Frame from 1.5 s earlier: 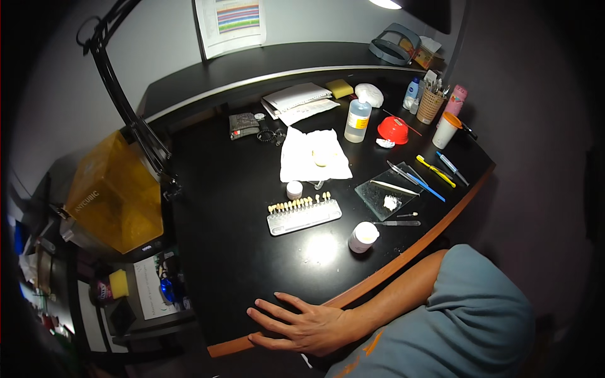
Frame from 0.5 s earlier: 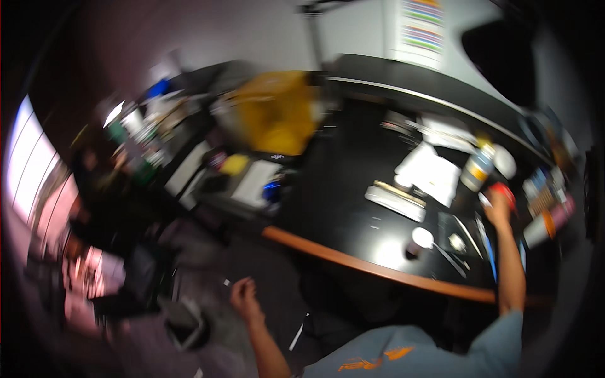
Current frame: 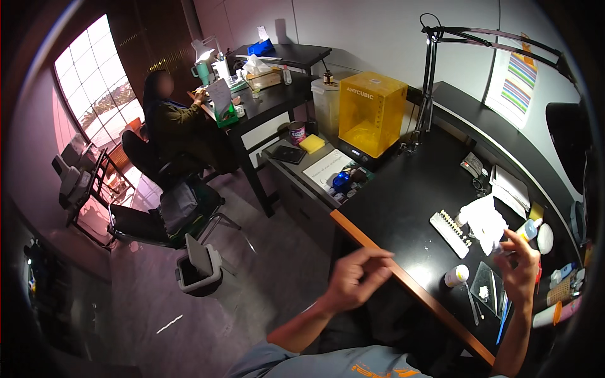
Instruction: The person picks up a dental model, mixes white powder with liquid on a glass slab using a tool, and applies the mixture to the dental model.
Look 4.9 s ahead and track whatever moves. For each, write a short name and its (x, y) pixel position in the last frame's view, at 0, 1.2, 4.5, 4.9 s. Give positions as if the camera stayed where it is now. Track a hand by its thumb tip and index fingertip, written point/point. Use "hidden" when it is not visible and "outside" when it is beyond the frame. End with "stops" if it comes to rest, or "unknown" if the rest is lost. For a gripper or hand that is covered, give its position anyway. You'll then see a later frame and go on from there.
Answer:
white dental model: (500, 248) (388, 259) (345, 222) (292, 187)
pale yellow dental model: (485, 225) (488, 224) (353, 228) (300, 190)
left hand: (384, 271)/(389, 256) (383, 259)/(385, 247) (341, 220)/(342, 214) (283, 185)/(286, 180)
right hand: (497, 259)/(505, 232) (492, 227)/(489, 217) unknown

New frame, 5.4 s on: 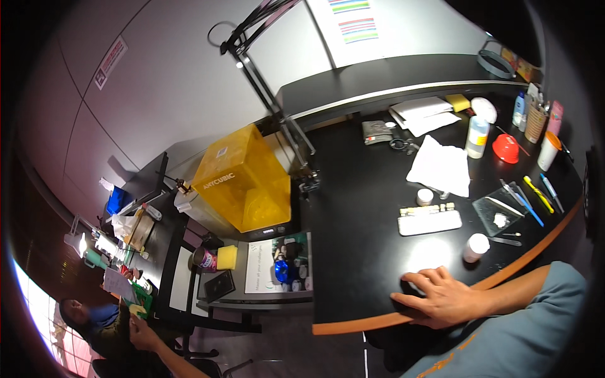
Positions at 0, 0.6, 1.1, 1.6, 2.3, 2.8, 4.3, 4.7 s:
left hand: (130, 314)/(130, 317) (127, 306)/(124, 311) (131, 302)/(126, 305) (135, 316)/(125, 314) outside/(302, 373) outside (426, 293)/(426, 293) (453, 273)/(449, 263)
right hand: (410, 321)/(397, 298) (425, 320)/(406, 303) (420, 324)/(403, 302) (416, 326)/(402, 305) (406, 319)/(390, 294) (488, 331)/(490, 327) unknown

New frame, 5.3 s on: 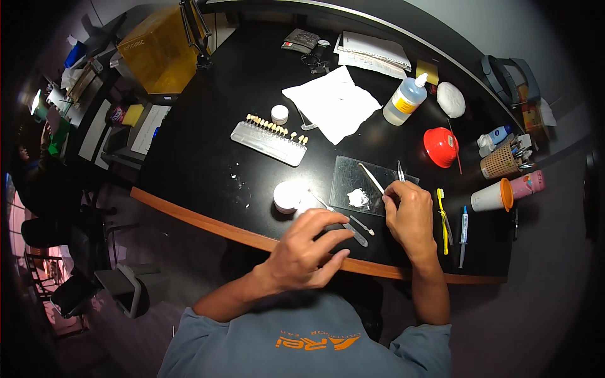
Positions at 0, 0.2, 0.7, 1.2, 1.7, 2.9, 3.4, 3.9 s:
white mixing spatula: (374, 181) (388, 185) (407, 197) (399, 188) (399, 190) (401, 198) (399, 200) (402, 182)
left hand: (342, 251)/(349, 233) (350, 258)/(359, 226) (351, 255)/(349, 214) stops
right hand: (389, 196)/(391, 192) (397, 203)/(393, 199) (413, 194)/(406, 191) (404, 176)/(396, 186) (404, 177)/(397, 187) (408, 187)/(401, 195) (404, 188)/(397, 197) (406, 169)/(398, 180)

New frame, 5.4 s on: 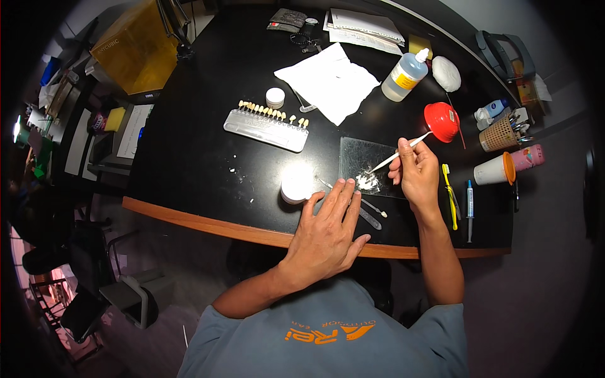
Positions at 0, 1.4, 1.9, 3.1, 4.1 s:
white mixing spatula: (399, 153) (414, 194) (409, 209) (414, 207) (411, 192)
right hand: (397, 139)/(393, 153) (418, 183)/(411, 190) (412, 201)/(406, 207) (415, 199)/(410, 206) (414, 182)/(409, 191)

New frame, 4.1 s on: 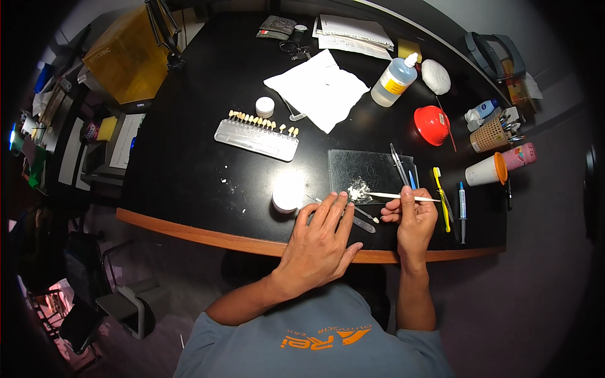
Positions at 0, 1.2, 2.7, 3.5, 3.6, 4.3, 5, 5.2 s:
white mixing spatula: (402, 197) (377, 232) (375, 230) (351, 146) (350, 148) (350, 147) (346, 154) (343, 154)
right hand: (405, 186)/(400, 196) (371, 230)/(376, 230) (371, 225)/(374, 225) (343, 136)/(351, 147) (340, 137)/(350, 148) (341, 138)/(350, 150) (337, 148)/(348, 155) (333, 152)/(345, 156)

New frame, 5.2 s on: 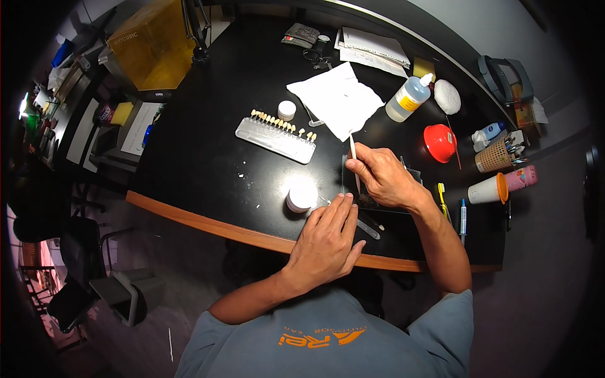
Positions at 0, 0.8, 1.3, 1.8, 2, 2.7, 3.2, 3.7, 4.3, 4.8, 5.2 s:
white mixing spatula: (355, 162) (356, 162) (362, 163) (360, 164) (359, 164) (370, 164) (418, 195) (411, 214) (403, 216) (396, 221) (398, 219)
right hand: (347, 159)/(357, 165) (348, 158)/(358, 163) (353, 157)/(363, 164) (353, 159)/(363, 165) (350, 162)/(361, 166) (364, 163)/(368, 166) (413, 190)/(418, 193) (408, 208)/(412, 213) (400, 213)/(398, 210) (393, 220)/(396, 215) (396, 220)/(398, 214)

